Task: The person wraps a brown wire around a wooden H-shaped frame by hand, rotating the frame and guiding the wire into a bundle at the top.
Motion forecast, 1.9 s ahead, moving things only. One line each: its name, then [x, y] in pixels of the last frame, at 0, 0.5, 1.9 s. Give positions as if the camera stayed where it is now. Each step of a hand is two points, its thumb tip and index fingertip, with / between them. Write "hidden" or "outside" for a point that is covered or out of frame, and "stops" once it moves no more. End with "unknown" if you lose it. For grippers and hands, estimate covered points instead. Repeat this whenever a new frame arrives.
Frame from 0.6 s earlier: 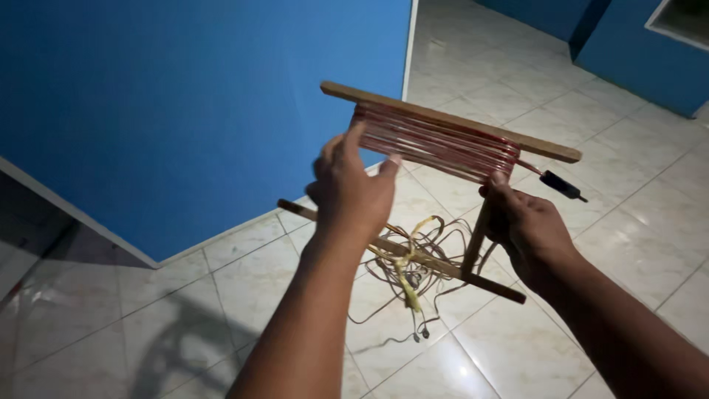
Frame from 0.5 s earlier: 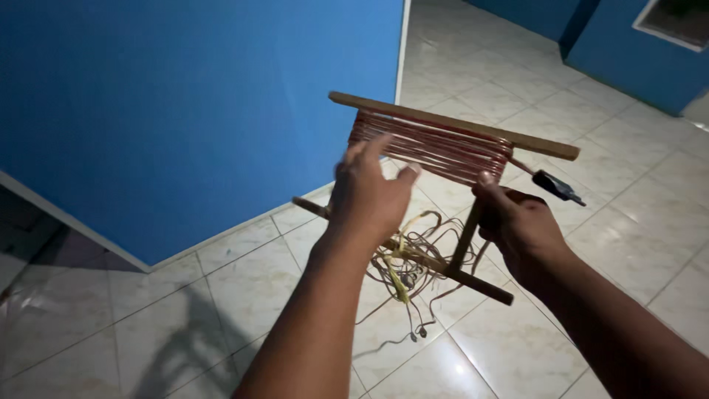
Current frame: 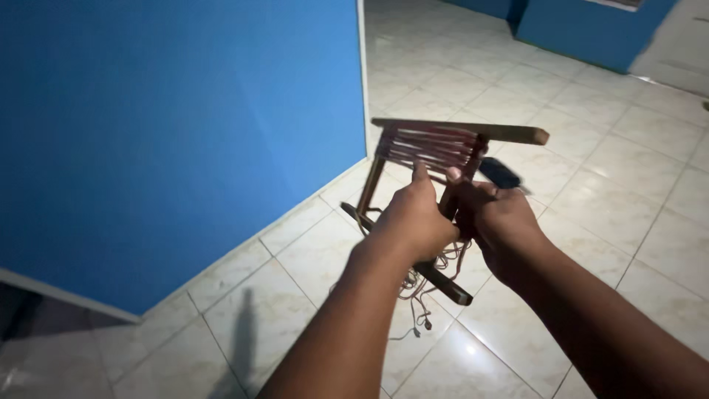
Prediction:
wooden H-shaped frame: [427, 188] [459, 190] [444, 192]
brown wire with black plug: [432, 150] [463, 172] [449, 180]
left hand: [459, 235]/[412, 160] [432, 227]/[437, 191] [422, 210]/[426, 195]
right hand: [457, 168]/[448, 195] [459, 189]/[464, 216] [442, 182]/[448, 208]

